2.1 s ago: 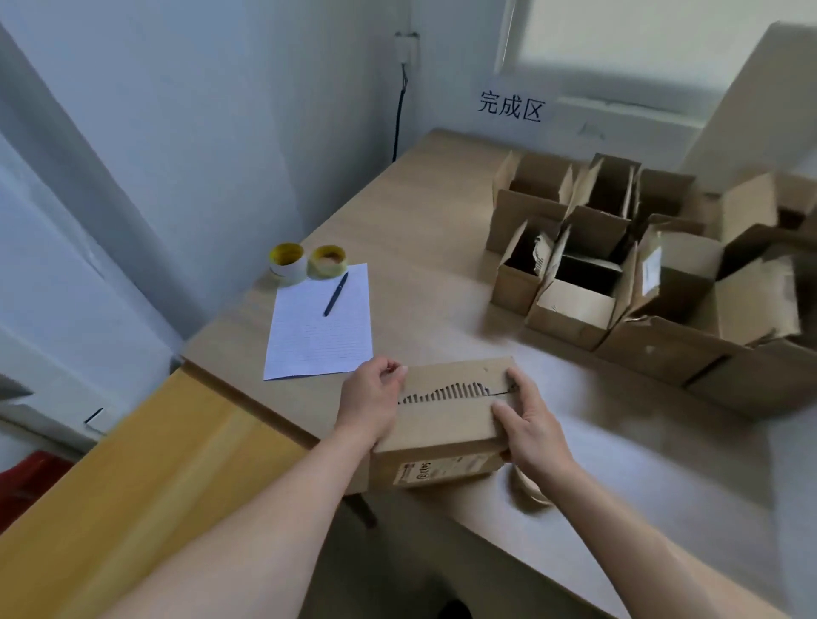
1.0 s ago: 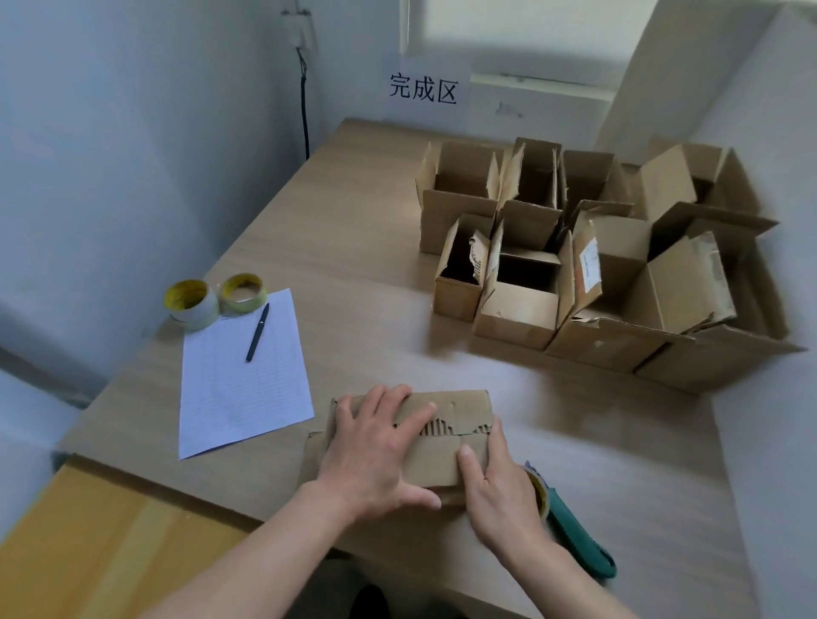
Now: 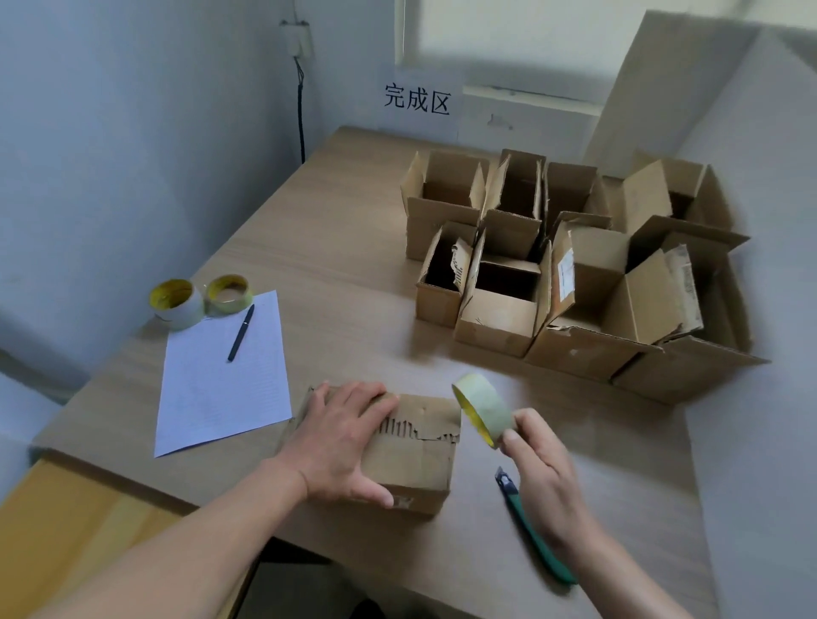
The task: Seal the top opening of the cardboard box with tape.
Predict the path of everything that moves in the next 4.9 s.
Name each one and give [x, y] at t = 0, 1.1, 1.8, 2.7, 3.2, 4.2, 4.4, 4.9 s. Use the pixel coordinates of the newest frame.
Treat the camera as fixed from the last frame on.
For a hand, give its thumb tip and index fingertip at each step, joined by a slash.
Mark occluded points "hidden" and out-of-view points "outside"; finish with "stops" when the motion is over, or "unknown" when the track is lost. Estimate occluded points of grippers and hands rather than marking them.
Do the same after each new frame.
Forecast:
brown cardboard box with torn seam: [389, 447] [355, 453] [355, 453] [355, 453] [355, 453] [353, 434] [371, 436] [368, 444]
clear tape roll with yellow core: [484, 408] [396, 398] [394, 396] [346, 424] [347, 419] [525, 425] [510, 431] [427, 401]
left hand: [396, 499]/[396, 397] [379, 368]/[400, 368] [347, 365]/[355, 370] [263, 410]/[278, 400] [286, 409]/[286, 400] [300, 372]/[316, 374] [321, 381]/[331, 373] [322, 404]/[342, 388]
right hand: [505, 434]/[494, 446] [403, 401]/[403, 420] [404, 411]/[410, 398] [362, 431]/[377, 430] [362, 428]/[374, 425] [514, 401]/[535, 418] [502, 405]/[524, 426] [445, 364]/[452, 396]

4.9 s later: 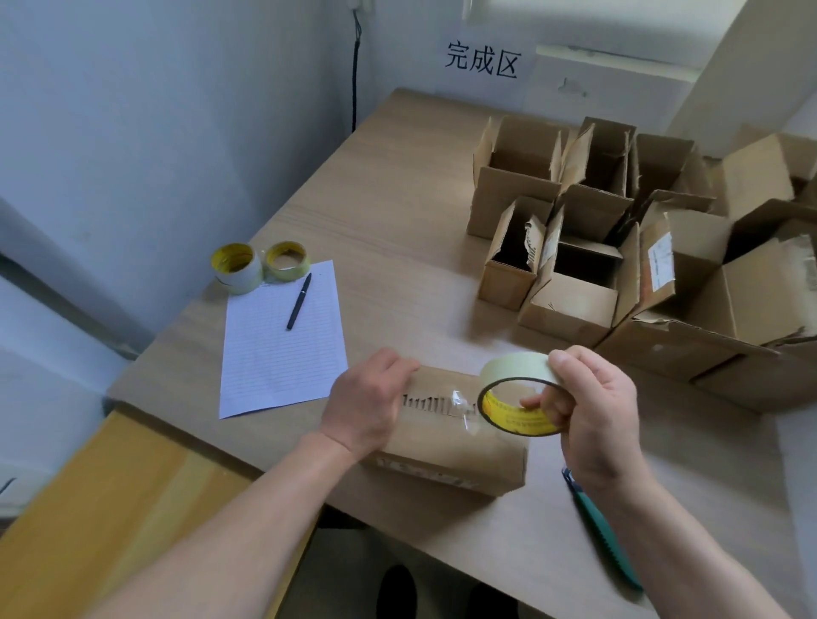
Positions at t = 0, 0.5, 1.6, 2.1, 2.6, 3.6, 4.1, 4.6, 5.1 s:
brown cardboard box with torn seam: [444, 431] [439, 436] [441, 439] [442, 435] [439, 432] [407, 434] stops
clear tape roll with yellow core: [523, 394] [504, 372] [506, 375] [504, 373] [496, 371] [473, 407] [470, 409] [449, 408] [439, 405]
left hand: [393, 384]/[414, 369] [421, 385]/[438, 368] [443, 385]/[451, 402] [440, 386]/[447, 394] [444, 383]/[448, 386] [373, 366]/[375, 367] [385, 371]/[387, 374] [370, 368]/[372, 370] [332, 395]/[335, 396]
right hand: [550, 356]/[558, 393] [534, 333]/[540, 364] [533, 339]/[537, 372] [532, 336]/[535, 370] [524, 332]/[528, 365] [499, 377]/[501, 405] [495, 391]/[501, 426] [465, 383]/[475, 410] [445, 386]/[449, 393]

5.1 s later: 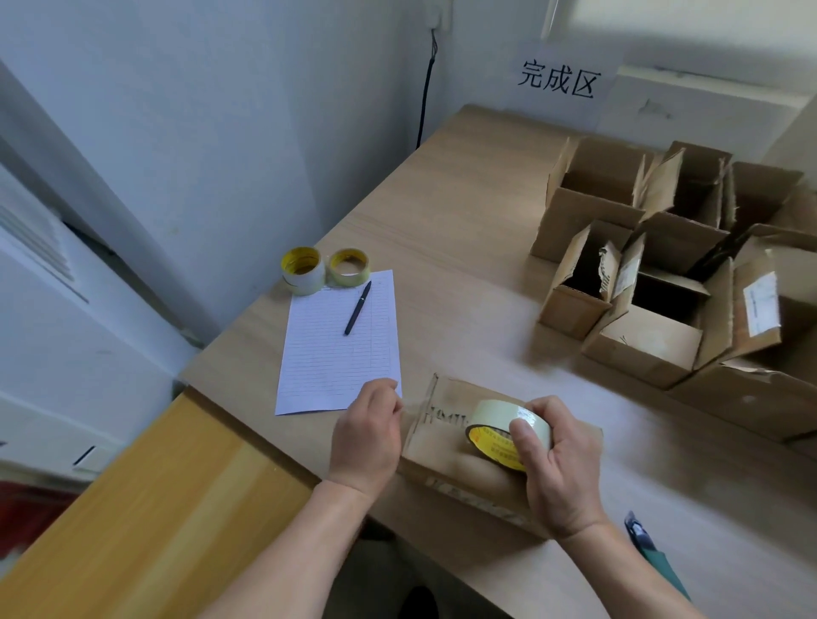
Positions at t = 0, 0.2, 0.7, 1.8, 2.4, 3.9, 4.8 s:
brown cardboard box with torn seam: [475, 466] [475, 466] [475, 466] [512, 449] [518, 451] [552, 416] [563, 424]
clear tape roll with yellow core: [507, 435] [506, 436] [506, 434] [623, 468] [636, 524] [572, 554] [561, 567]
left hand: [391, 408]/[394, 410] [393, 420]/[393, 414] [403, 422]/[408, 423] [448, 378]/[463, 375] [467, 386]/[472, 374] [558, 434]/[554, 397] [557, 517]/[572, 515]
right hand: [517, 416]/[516, 423] [516, 418]/[512, 422] [518, 419]/[515, 424] [595, 462]/[639, 463] [580, 474]/[597, 405] [573, 485]/[603, 460] [575, 478]/[563, 428]

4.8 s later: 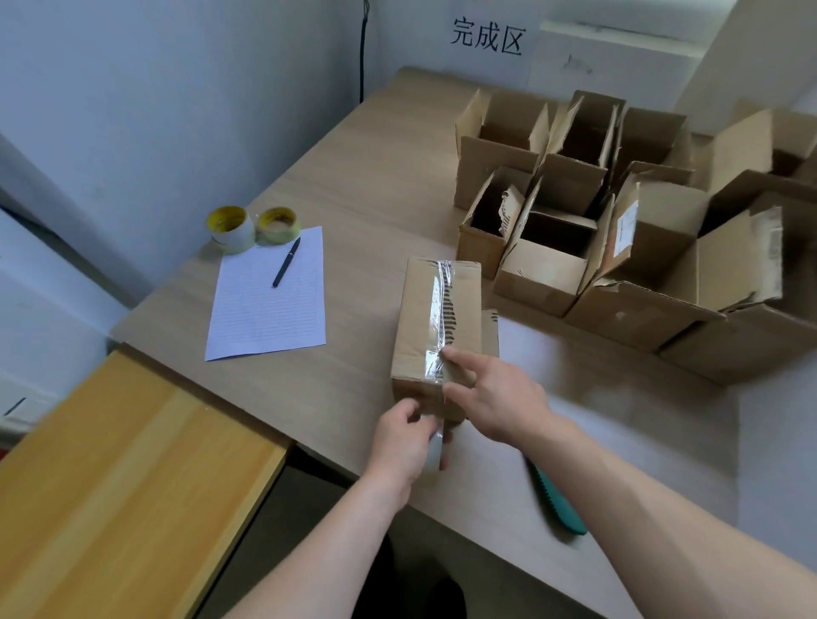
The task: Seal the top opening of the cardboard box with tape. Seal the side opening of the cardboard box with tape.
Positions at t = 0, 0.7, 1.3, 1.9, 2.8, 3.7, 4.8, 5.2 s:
brown cardboard box with torn seam: [439, 334] [439, 337] [439, 337] [439, 337] [428, 304] stops
clear tape roll with yellow core: [434, 449] [431, 447] [428, 454] [419, 464] [380, 404] [458, 377] [498, 368] [500, 379]
green utility knife: [557, 500] [565, 438] [469, 422] [574, 468] [546, 434] stops
left hand: [437, 413]/[449, 410] [431, 404]/[439, 416] [426, 405]/[436, 426] [430, 422]/[439, 427] [382, 366]/[395, 361] [413, 340]/[407, 308] [365, 334]/[363, 351] [377, 343]/[371, 359]
right hand: [448, 378]/[445, 340] [561, 462]/[553, 436] [481, 434]/[470, 407] [569, 482]/[583, 454] [407, 378]/[418, 337] [458, 358]/[450, 368] [479, 351]/[496, 342] [473, 370]/[496, 359]

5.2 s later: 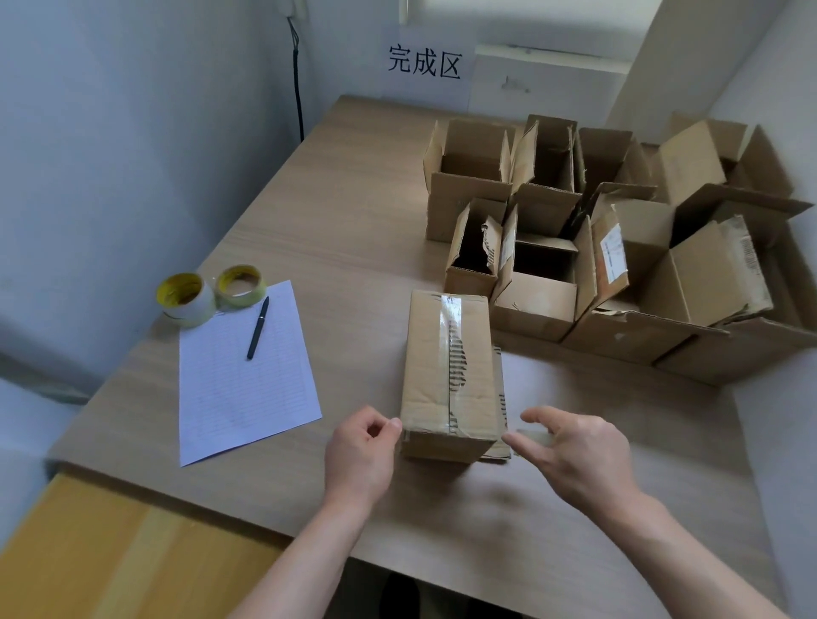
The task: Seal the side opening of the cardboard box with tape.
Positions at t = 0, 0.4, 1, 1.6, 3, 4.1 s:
clear tape roll with yellow core: [534, 438] [525, 444] [548, 411] [561, 401] [564, 403] [569, 402]
green utility knife: [668, 556] [668, 556] [640, 535] [624, 524] hidden [659, 503]
left hand: [392, 419]/[390, 441] [494, 441]/[513, 384] [533, 428]/[548, 392] [533, 421]/[536, 413] [548, 421]/[548, 406] [514, 413]/[528, 389]
right hand: [503, 431]/[521, 412] [502, 438]/[514, 427] [553, 430]/[548, 427] [603, 545]/[599, 518] [571, 445]/[592, 393] [572, 407]/[575, 412]

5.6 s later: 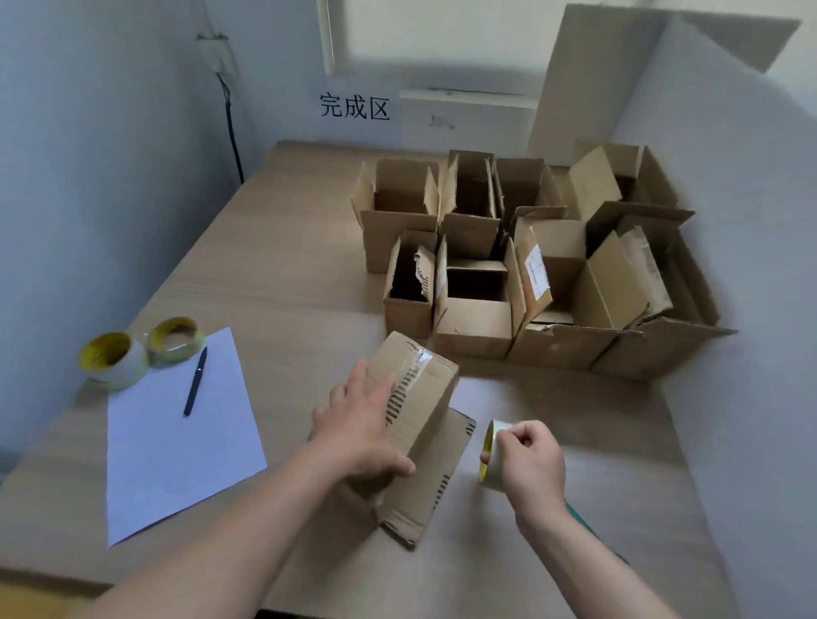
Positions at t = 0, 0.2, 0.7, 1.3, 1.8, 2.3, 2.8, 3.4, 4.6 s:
brown cardboard box with torn seam: [402, 415] [404, 436] [392, 410] [387, 371] [387, 371] [387, 371] [387, 371] [386, 368] [389, 383]
clear tape roll with yellow core: [495, 454] [516, 457] [513, 465] [440, 494] [441, 485] [454, 394] [464, 405] [455, 402] [486, 389]
left hand: [416, 467]/[390, 371] [376, 463]/[420, 391] [463, 447]/[439, 401] [429, 461]/[423, 452] [384, 452]/[387, 472] [359, 414]/[359, 441] [351, 419]/[349, 445] [385, 412]/[349, 360] [468, 410]/[477, 398]
right hand: [508, 440]/[505, 443] [527, 442]/[526, 444] [521, 446]/[520, 452] [431, 454]/[429, 460] [443, 480]/[432, 416] [429, 396]/[439, 363] [451, 400]/[451, 379] [435, 404]/[422, 373] [473, 410]/[487, 411]

